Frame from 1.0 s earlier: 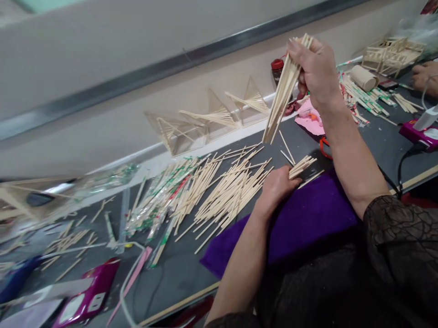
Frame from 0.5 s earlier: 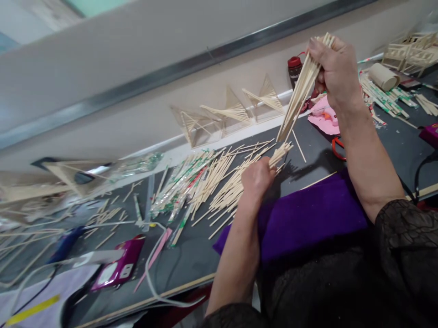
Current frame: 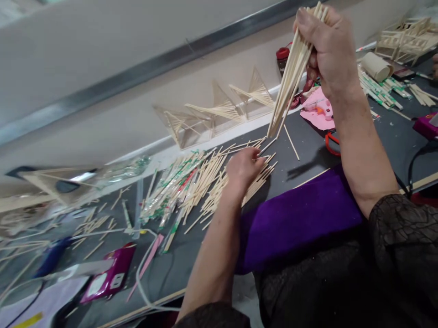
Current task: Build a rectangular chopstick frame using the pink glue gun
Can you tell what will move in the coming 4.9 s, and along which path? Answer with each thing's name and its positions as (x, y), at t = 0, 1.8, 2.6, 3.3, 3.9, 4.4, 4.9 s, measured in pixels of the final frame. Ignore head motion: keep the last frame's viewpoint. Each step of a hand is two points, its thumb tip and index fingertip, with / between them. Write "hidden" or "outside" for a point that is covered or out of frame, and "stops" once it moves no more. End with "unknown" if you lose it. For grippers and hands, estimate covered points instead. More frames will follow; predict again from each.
bundle of wooden chopsticks: (295, 71) (299, 97) (278, 140) (277, 139) (280, 145) (275, 145) (283, 150)
right hand: (295, 9)/(301, 29) (289, 39)/(306, 58) (257, 122)/(261, 122) (254, 141)/(265, 144) (261, 153)/(266, 154) (266, 140)/(263, 132) (266, 117)/(270, 129)

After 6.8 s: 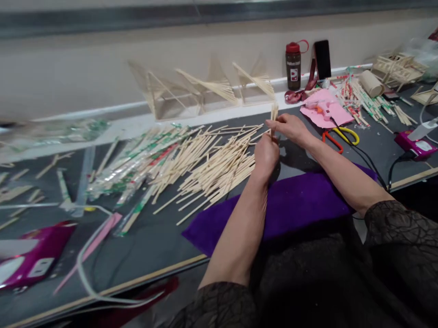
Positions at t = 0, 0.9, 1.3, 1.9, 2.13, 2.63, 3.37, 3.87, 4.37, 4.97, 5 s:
bundle of wooden chopsticks: (273, 132) (279, 138) (280, 139) (277, 138) (277, 139) (278, 140) (273, 138) (275, 138) (262, 136) (247, 133) (246, 133)
single wooden chopstick: hidden hidden hidden hidden hidden hidden hidden (283, 145) (293, 109) (261, 132) (260, 132)
left hand: (274, 138)/(276, 140) (289, 137)/(291, 138) (289, 140)/(293, 139) (287, 141)/(290, 135) (287, 141)/(290, 136) (287, 142)/(292, 135) (283, 140)/(283, 131) (287, 143)/(286, 137) unknown
right hand: (267, 120)/(276, 128) (273, 122)/(281, 125) (277, 125)/(280, 127) (277, 119)/(281, 123) (280, 126)/(281, 125) (280, 126)/(284, 125) (278, 118)/(282, 121) (278, 124)/(277, 123) (300, 94)/(305, 99) (271, 141)/(273, 145) (270, 142)/(272, 146)

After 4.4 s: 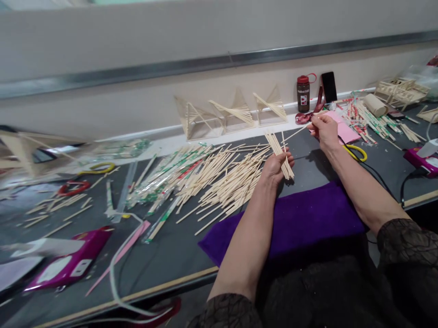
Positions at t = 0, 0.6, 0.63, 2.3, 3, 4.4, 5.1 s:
bundle of wooden chopsticks: (275, 153) (262, 150) (262, 150) (295, 151) (305, 174) stops
large pile of bare chopsticks: (234, 183) (234, 183) (234, 183) (234, 183) (229, 181) (205, 178) (224, 173)
single wooden chopstick: (303, 128) (275, 149) (274, 149) hidden (305, 150) (302, 154) (299, 160)
right hand: (309, 116)/(313, 120) (283, 157)/(285, 160) (282, 158)/(284, 162) unknown

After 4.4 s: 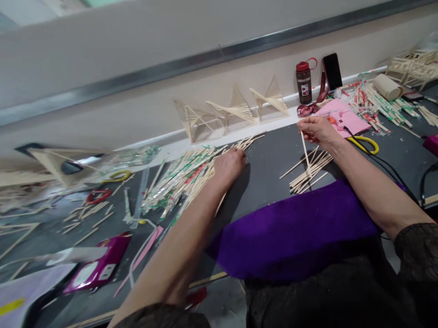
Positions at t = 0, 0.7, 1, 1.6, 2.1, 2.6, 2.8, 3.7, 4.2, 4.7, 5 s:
large pile of bare chopsticks: (209, 180) (229, 173) (228, 174) (215, 185) stops
single wooden chopstick: (305, 150) (303, 157) (305, 154) (305, 144) (296, 153) (299, 152) (298, 153) (271, 142) (268, 134) (274, 133) (274, 133)
left hand: (244, 157)/(244, 158) (246, 141)/(246, 143) (244, 145)/(243, 144) (308, 137)/(307, 139) (299, 145)/(297, 148) (300, 148)/(299, 150) (300, 149)/(300, 152) (268, 135)/(269, 137) (283, 137)/(280, 143) (285, 141)/(282, 145) (287, 140)/(282, 145)
right hand: (297, 126)/(300, 126) (292, 132)/(295, 132) (296, 127)/(299, 128) (298, 115)/(302, 116) (293, 127)/(293, 127) (294, 131)/(294, 131) (294, 133)/(295, 133) (289, 149)/(292, 152) (287, 149)/(292, 151) (302, 167)/(296, 165) (317, 177)/(313, 179)

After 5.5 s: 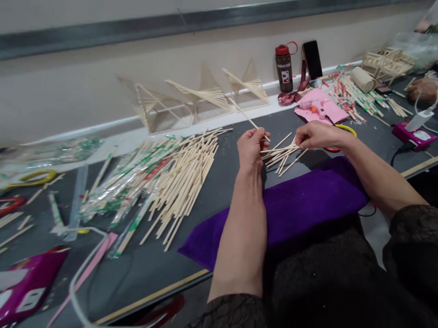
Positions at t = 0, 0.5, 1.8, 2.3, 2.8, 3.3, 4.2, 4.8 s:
bundle of wooden chopsticks: (285, 156) (285, 156) (285, 156) (285, 156) (285, 156) (285, 156) (285, 156) (294, 162)
single wooden chopstick: (249, 119) (255, 123) (283, 125) (283, 128) hidden hidden (276, 134) (263, 131)
single wooden chopstick: (284, 149) (275, 120) (286, 122) (287, 126) hidden hidden (278, 134) (265, 130)
left hand: (264, 127)/(261, 133) (269, 129)/(267, 132) (288, 144)/(288, 146) (291, 140)/(291, 142) unknown
right hand: (304, 149)/(300, 150) (276, 131)/(278, 129) (278, 126)/(280, 126) (279, 127)/(281, 132) (277, 134)/(277, 136) (279, 139)/(277, 141) (287, 134)/(287, 134) (303, 157)/(300, 159)

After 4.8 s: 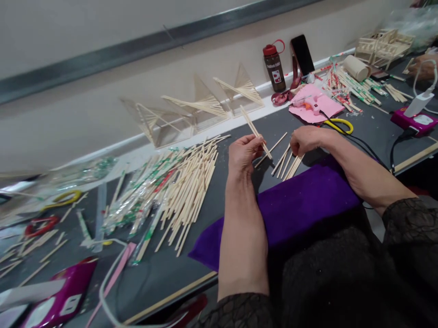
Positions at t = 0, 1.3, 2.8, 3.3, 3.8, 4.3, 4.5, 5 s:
single wooden chopstick: (256, 133) (264, 132) (245, 117) (246, 115) (248, 113) (249, 112) (251, 113) (248, 108)
single wooden chopstick: (258, 132) (266, 130) (247, 117) (248, 116) (249, 114) (251, 113) (253, 114) (249, 109)
left hand: (265, 137)/(261, 138) (272, 133)/(271, 133) (247, 116)/(249, 118) (247, 114)/(248, 118) (247, 114)/(249, 118) (250, 113)/(253, 116) (250, 114)/(253, 116) (247, 110)/(251, 112)
right hand: (300, 155)/(297, 157) (278, 136)/(282, 139) (279, 148)/(277, 147) (277, 161)/(274, 163) (277, 159)/(274, 162) (279, 159)/(275, 163) (279, 159)/(275, 163) (277, 145)/(275, 147)

